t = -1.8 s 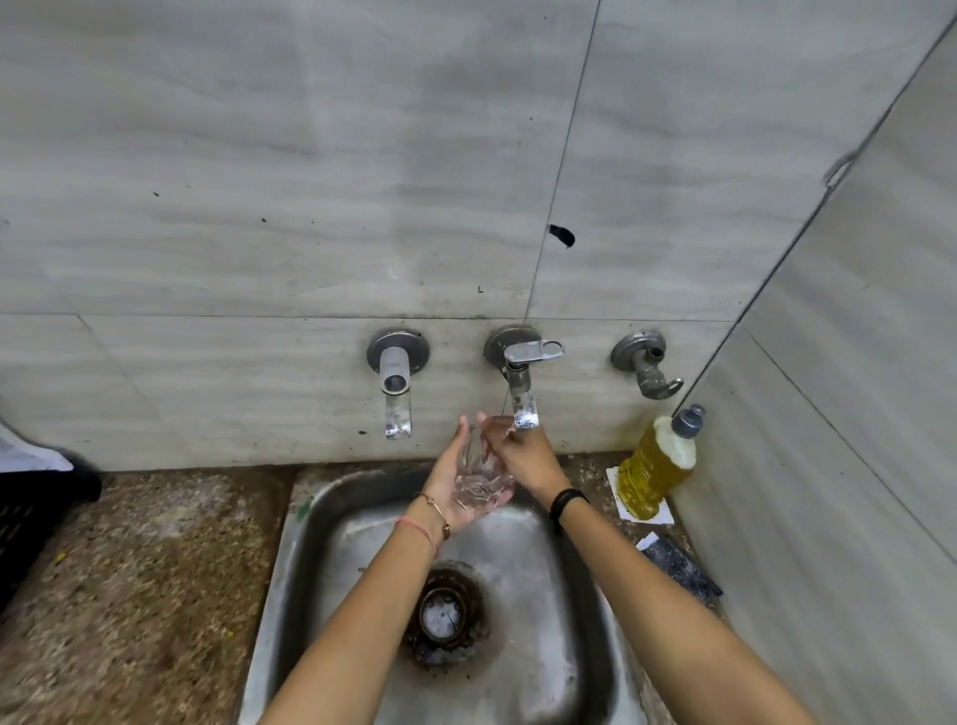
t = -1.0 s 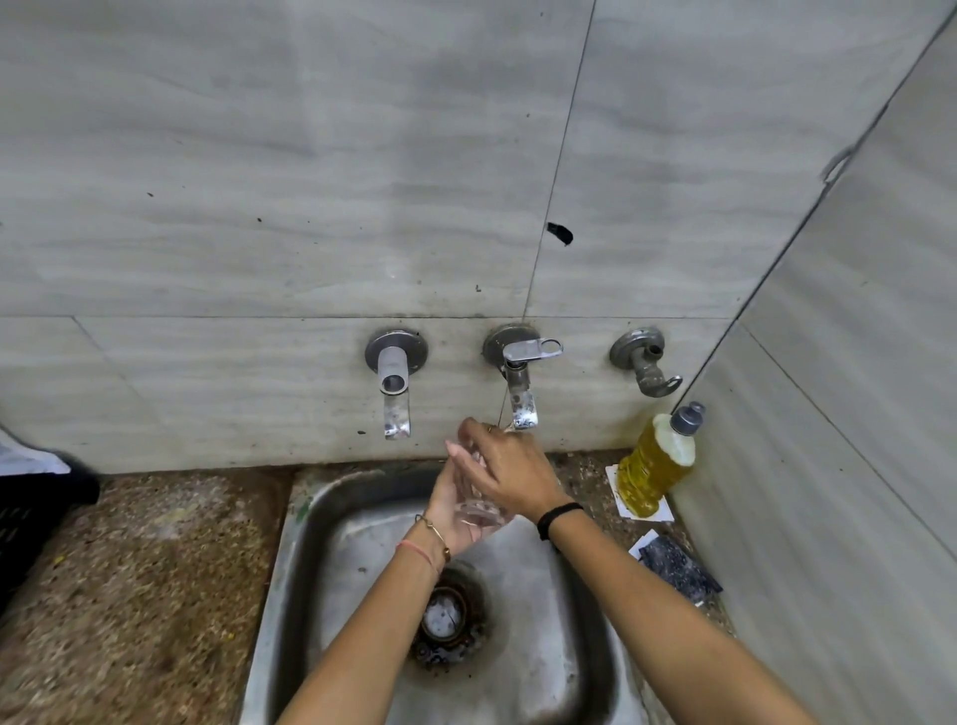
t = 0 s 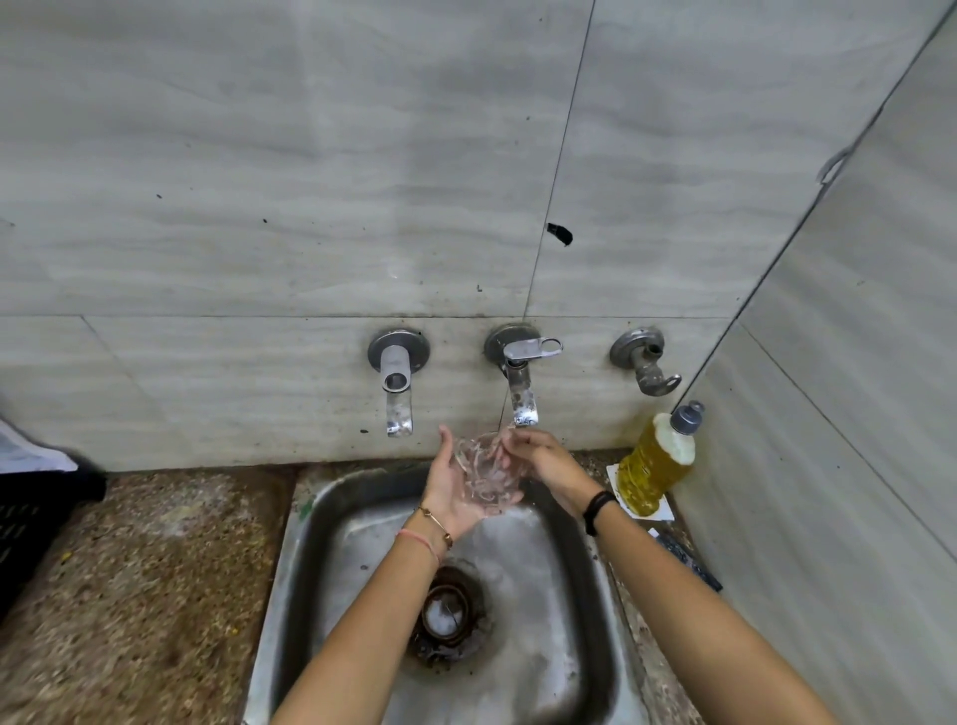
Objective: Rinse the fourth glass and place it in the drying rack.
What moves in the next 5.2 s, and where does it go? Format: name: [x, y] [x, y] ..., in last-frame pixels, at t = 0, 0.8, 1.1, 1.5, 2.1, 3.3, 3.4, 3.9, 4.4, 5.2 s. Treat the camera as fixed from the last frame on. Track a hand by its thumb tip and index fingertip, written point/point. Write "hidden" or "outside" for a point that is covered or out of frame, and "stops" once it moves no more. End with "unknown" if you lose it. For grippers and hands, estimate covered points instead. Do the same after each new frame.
clear glass cup with handle: [487, 468] [498, 482] [502, 478] [489, 484] [478, 468] [495, 451] [494, 443] [494, 456] [501, 459] [463, 520]
chrome tap lever: [531, 348] [531, 348] [531, 348] [531, 348] [531, 348] [531, 348] [531, 348] [531, 348] [529, 352] [519, 363]
left hand: [447, 425]/[507, 442] [476, 462]/[485, 440] [478, 451]/[482, 436] [450, 458]/[489, 467] [469, 447]/[491, 452] [473, 423]/[506, 435] [474, 418]/[509, 431] [476, 432]/[513, 445] [484, 458]/[515, 465] [470, 459]/[455, 500]
right hand: [502, 437]/[491, 452] [534, 465]/[524, 464] [531, 464]/[507, 462] [506, 453]/[489, 475] [490, 473]/[475, 456] [479, 480]/[472, 452] [477, 472]/[472, 445] [511, 434]/[493, 452] [555, 337]/[541, 340] [473, 560]/[463, 558]

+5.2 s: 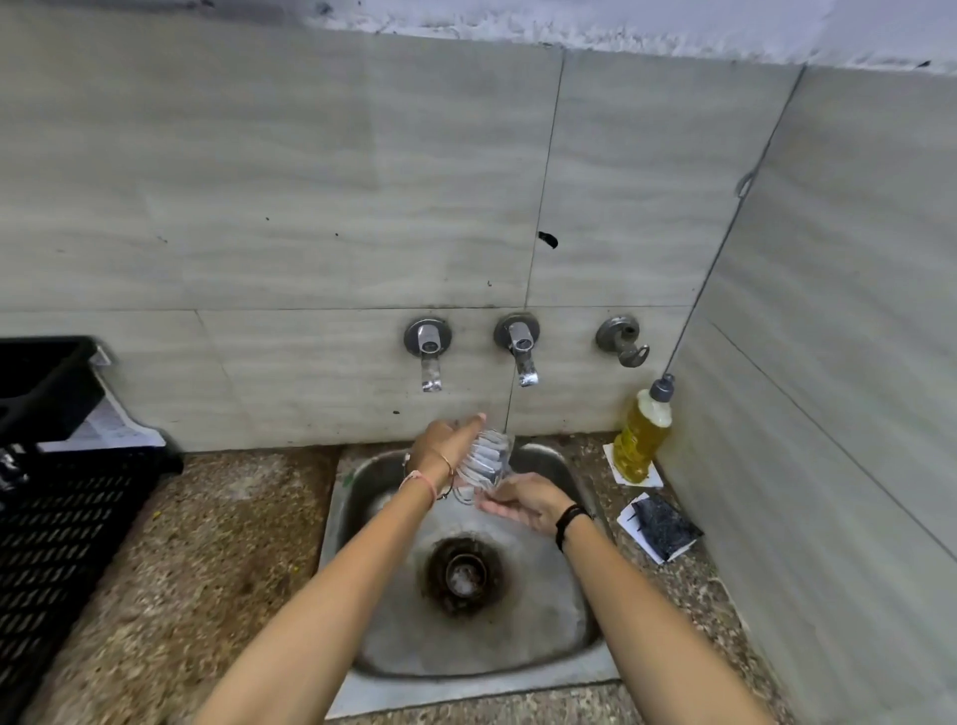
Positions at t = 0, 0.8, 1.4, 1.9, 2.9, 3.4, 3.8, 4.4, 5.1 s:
clear glass cup with handle: [481, 462] [477, 450] [484, 441] [488, 441] [414, 482] outside outside outside outside
left hand: [485, 409]/[475, 445] [486, 410]/[458, 414] [454, 450]/[447, 450] [461, 444]/[454, 442] [379, 505]/[377, 498] outside outside outside outside
right hand: [490, 498]/[482, 494] [456, 487]/[458, 443] [459, 471]/[482, 426] [471, 475]/[490, 417] [399, 506]/[398, 455] outside outside outside outside

